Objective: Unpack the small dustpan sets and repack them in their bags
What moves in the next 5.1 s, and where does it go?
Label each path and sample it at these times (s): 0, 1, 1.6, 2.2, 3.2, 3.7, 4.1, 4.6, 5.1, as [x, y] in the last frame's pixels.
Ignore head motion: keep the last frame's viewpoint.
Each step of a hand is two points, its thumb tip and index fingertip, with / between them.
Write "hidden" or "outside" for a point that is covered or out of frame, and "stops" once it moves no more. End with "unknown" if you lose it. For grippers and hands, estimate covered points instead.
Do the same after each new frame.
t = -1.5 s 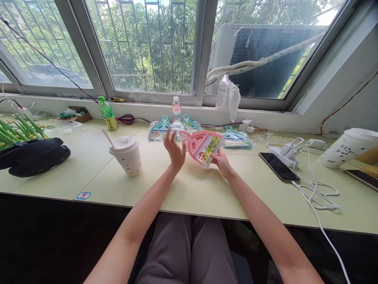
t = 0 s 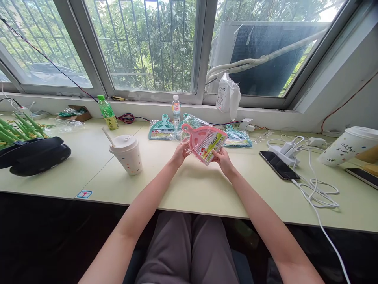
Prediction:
clear plastic bag of the pink set: [193, 125] [200, 136] [204, 136] [204, 137] [204, 136] [205, 137] stops
left hand: [192, 142]/[193, 137] [207, 155]/[211, 154] [209, 154]/[213, 153] [204, 149]/[209, 148] [205, 153]/[205, 151] stops

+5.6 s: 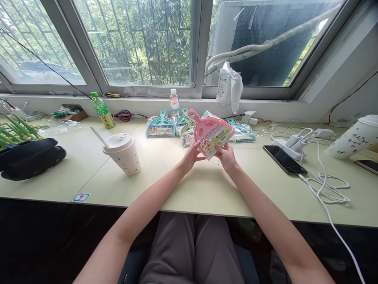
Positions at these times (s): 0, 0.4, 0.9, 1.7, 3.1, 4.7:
pink dustpan and brush set: [212, 135] [212, 134] [207, 137] [196, 140] [198, 142] [202, 140]
clear plastic bag of the pink set: [212, 131] [212, 131] [207, 133] [197, 141] [199, 144] [202, 143]
left hand: [201, 142]/[206, 138] [209, 150]/[212, 144] [204, 149]/[203, 148] [186, 145]/[189, 142] [193, 153]/[195, 144] [188, 143]/[183, 134]

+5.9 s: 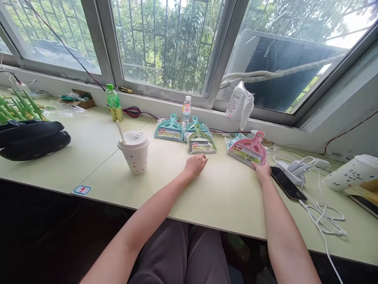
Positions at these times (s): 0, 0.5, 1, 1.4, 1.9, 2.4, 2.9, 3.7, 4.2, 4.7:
green dustpan: [201, 143] [201, 143] [202, 144] [216, 152] [220, 158] [215, 155] [214, 149] [222, 156] [222, 160] [230, 156]
small green brush: [201, 141] [201, 141] [200, 144] [209, 149] [210, 154] [206, 151] [206, 146] [215, 155] [217, 158] [226, 154]
colorful paper label card: [202, 147] [202, 147] [202, 149] [207, 154] [212, 159] [209, 157] [210, 153] [219, 159] [223, 160] [233, 156]
clear plastic bag of the green set: [201, 144] [201, 144] [200, 147] [207, 151] [209, 156] [206, 153] [204, 146] [206, 147] [197, 140] [191, 138]
left hand: [207, 159]/[205, 160] [196, 156]/[198, 150] [193, 153]/[198, 156] [204, 151]/[204, 154] [198, 153]/[198, 153] [197, 156]/[196, 150] [198, 152]/[197, 145] [198, 148]/[200, 148] [181, 144]/[185, 143] [187, 147]/[192, 146]
right hand: [251, 163]/[258, 164] [249, 156]/[256, 151] [245, 151]/[261, 149] [214, 163]/[207, 154] [215, 166]/[203, 163] [215, 165]/[211, 165] [219, 157]/[216, 155] [222, 159]/[223, 156] [227, 159]/[228, 157] [234, 158]/[236, 158]

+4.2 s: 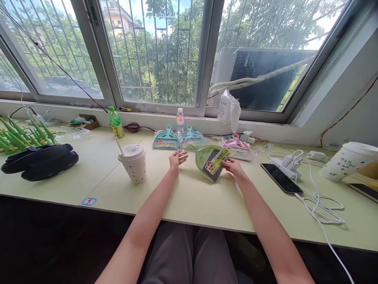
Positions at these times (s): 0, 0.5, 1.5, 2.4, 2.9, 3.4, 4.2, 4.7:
green dustpan: [210, 161] [218, 156] [216, 159] [215, 161] [211, 160] [205, 165] [208, 176] [208, 179]
small green brush: [212, 161] [220, 156] [217, 160] [216, 161] [214, 160] [207, 165] [208, 179] [209, 178]
colorful paper label card: [217, 162] [225, 157] [222, 159] [222, 160] [220, 158] [260, 164] [267, 182] [267, 182]
clear plastic bag of the green set: [190, 146] [184, 145] [169, 141] [164, 152] [165, 155] stops
left hand: [177, 152]/[181, 150] [183, 153]/[187, 153] [175, 148]/[171, 144] [172, 152]/[183, 150] [197, 156]/[199, 156] [198, 161]/[198, 160] [204, 164]/[201, 169] [203, 161]/[204, 165]
right hand: [220, 161]/[222, 159] [227, 159]/[230, 159] [224, 160]/[227, 160] [224, 160]/[226, 160] [222, 160]/[223, 157] [266, 158]/[248, 156] [204, 167]/[206, 168] [209, 162]/[208, 168]

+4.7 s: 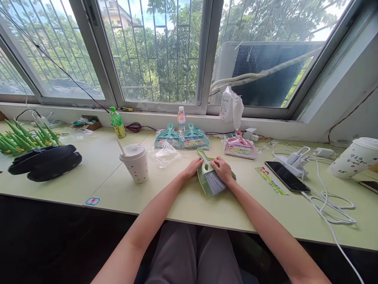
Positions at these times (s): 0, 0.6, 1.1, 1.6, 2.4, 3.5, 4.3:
green dustpan: [211, 177] [200, 173] [200, 173] [199, 170] [204, 172] [216, 173] [217, 177]
small green brush: [212, 177] [235, 178] [236, 179] [235, 178] [234, 173] [221, 176] [222, 179]
left hand: [205, 160]/[207, 164] [193, 158]/[192, 163] [194, 156]/[189, 162] [187, 157]/[187, 160] [191, 160]/[190, 163] [201, 166]/[201, 169] [201, 165]/[202, 163]
right hand: [211, 161]/[211, 167] [233, 161]/[233, 166] [226, 165]/[230, 164] [229, 169]/[231, 168] [230, 161]/[233, 161] [215, 168]/[214, 167] [212, 170]/[211, 168]

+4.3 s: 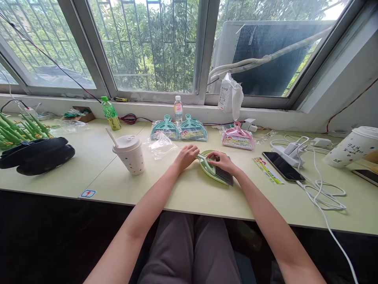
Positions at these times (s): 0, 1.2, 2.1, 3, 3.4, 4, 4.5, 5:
left hand: [197, 156]/[198, 155] [198, 155]/[203, 155] stops

